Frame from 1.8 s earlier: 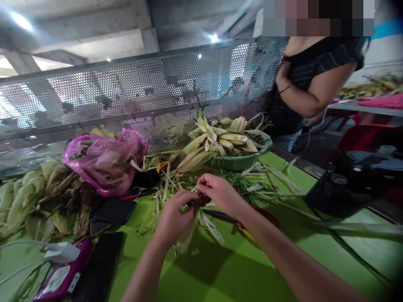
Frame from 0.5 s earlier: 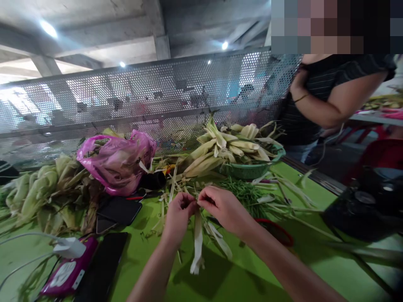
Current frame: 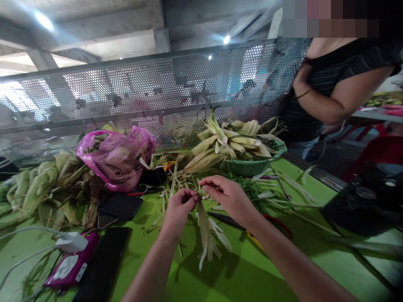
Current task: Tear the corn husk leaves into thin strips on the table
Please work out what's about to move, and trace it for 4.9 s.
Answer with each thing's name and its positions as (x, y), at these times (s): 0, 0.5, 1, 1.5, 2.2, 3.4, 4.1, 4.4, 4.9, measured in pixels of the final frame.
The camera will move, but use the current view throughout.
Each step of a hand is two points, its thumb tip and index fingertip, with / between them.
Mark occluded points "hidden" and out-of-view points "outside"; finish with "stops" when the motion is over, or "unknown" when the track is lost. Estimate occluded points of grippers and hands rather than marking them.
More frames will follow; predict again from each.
bundle of pale corn husk strips: (203, 220) (202, 219) (203, 217) (200, 219) (202, 217) (194, 214) (193, 207) (193, 206) (190, 211)
left hand: (201, 196)/(197, 197) (197, 194)/(193, 196) (198, 198)/(192, 195) (193, 198)/(196, 192) (191, 195)/(197, 193) (191, 196)/(195, 193) (185, 188)/(184, 191) (188, 188)/(186, 193) (183, 186)/(181, 191)
right hand: (204, 187)/(200, 187) (203, 195)/(201, 197) (204, 197)/(197, 195) (201, 197)/(198, 199) (200, 194)/(194, 192) (202, 195)/(201, 191) (206, 190)/(208, 194) (201, 194)/(199, 193) (200, 194)/(200, 197)

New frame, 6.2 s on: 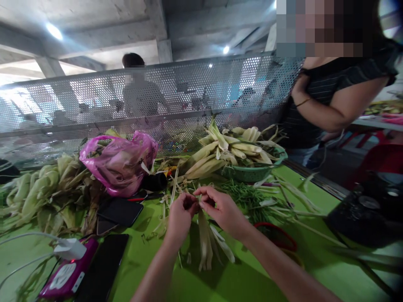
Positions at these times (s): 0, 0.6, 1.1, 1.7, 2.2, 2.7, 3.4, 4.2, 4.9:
left hand: (201, 203)/(197, 202) (202, 201)/(194, 202) (205, 200)/(199, 203) (205, 202)/(199, 203) (200, 200)/(195, 200) (199, 202)/(194, 200) (196, 206)/(201, 198) (197, 201)/(198, 199) (194, 197)/(192, 200)
right hand: (202, 203)/(194, 195) (205, 195)/(202, 188) (202, 199)/(198, 193) (204, 194)/(201, 191) (203, 200)/(201, 202) (202, 201)/(199, 201) (204, 203)/(204, 204) (200, 203)/(199, 200) (211, 203)/(211, 202)

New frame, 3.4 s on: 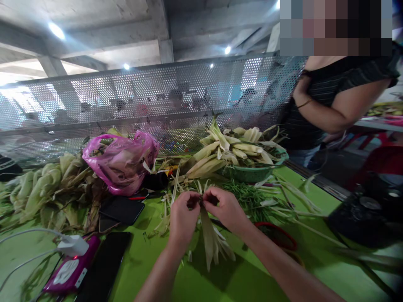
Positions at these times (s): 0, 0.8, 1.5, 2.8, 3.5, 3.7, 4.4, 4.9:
bundle of pale corn husk strips: (207, 224) (202, 224) (204, 218) (198, 215) (198, 216) (199, 217) (199, 208) (193, 210)
left hand: (197, 205)/(202, 197) (198, 200)/(199, 198) (195, 196)/(193, 199) (189, 192)/(187, 196) (203, 204)/(199, 205) (204, 207)/(200, 208) (202, 201)/(200, 207) (196, 195)/(195, 199)
right hand: (205, 202)/(205, 204) (201, 202)/(200, 200) (213, 202)/(213, 201) (200, 195)/(200, 198) (202, 195)/(206, 198) (203, 196)/(207, 199) (202, 198)/(203, 201) (204, 195)/(201, 192)

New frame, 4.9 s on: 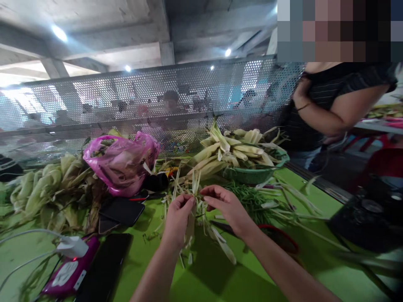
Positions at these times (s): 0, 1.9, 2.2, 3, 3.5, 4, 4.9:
bundle of pale corn husk strips: (193, 211) (182, 219) (182, 219) (185, 222) (187, 222) (192, 211) (205, 199)
scissors with red and yellow handles: (262, 237) hidden (253, 233) (221, 221) (217, 219) (242, 224) (269, 220)
left hand: (196, 197)/(195, 201) (183, 193)/(184, 196) (183, 193)/(184, 196) (186, 193)/(187, 197) (191, 196)/(191, 198) (186, 192)/(184, 196) (199, 204)/(204, 206)

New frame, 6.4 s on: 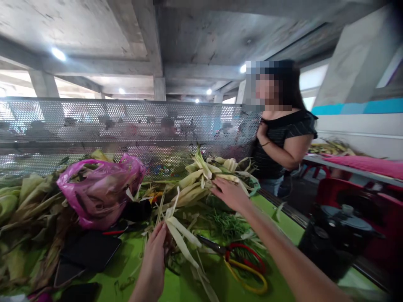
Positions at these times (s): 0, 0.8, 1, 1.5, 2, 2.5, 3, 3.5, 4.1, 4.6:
bundle of pale corn husk strips: (175, 228) (182, 227) (185, 229) (183, 235) (183, 234) (179, 230) (178, 233) (176, 231) (182, 231) (179, 231)
left hand: (169, 223)/(169, 222) (176, 222)/(180, 230) (181, 225)/(184, 231) (183, 235)/(185, 244) (185, 234)/(190, 228) (180, 230)/(186, 230) (173, 225)/(181, 221) (173, 223)/(176, 219) (184, 227)/(189, 228) (177, 223)/(183, 233)
right hand: (213, 186)/(213, 179) (189, 219)/(190, 225) (193, 217)/(194, 223) (179, 239)/(171, 236) (181, 239)/(173, 228) (186, 240)/(178, 249) (177, 242)/(182, 246) (184, 236)/(186, 235) (191, 224)/(190, 233) (208, 193)/(204, 184)

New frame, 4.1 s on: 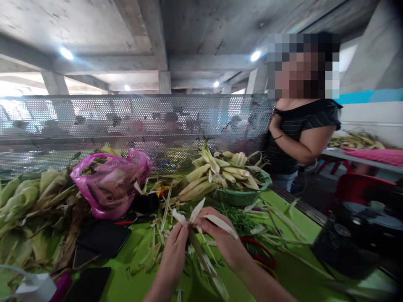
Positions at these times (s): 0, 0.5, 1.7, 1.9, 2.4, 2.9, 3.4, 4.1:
bundle of pale corn husk strips: (190, 225) (186, 224) (196, 231) (193, 231) (184, 229) (191, 231) (196, 243) (192, 234)
left hand: (192, 221)/(197, 222) (185, 216)/(190, 226) (202, 231)/(207, 233) (195, 224)/(198, 231) (181, 216)/(186, 218) (193, 224)/(198, 224) (198, 238)/(204, 237) (188, 224)/(193, 221)
right hand: (198, 218)/(197, 227) (215, 188)/(212, 179) (192, 217)/(197, 224) (200, 210)/(197, 210) (187, 237)/(191, 230) (198, 221)/(194, 221) (196, 234)/(195, 236) (197, 230)/(194, 231)

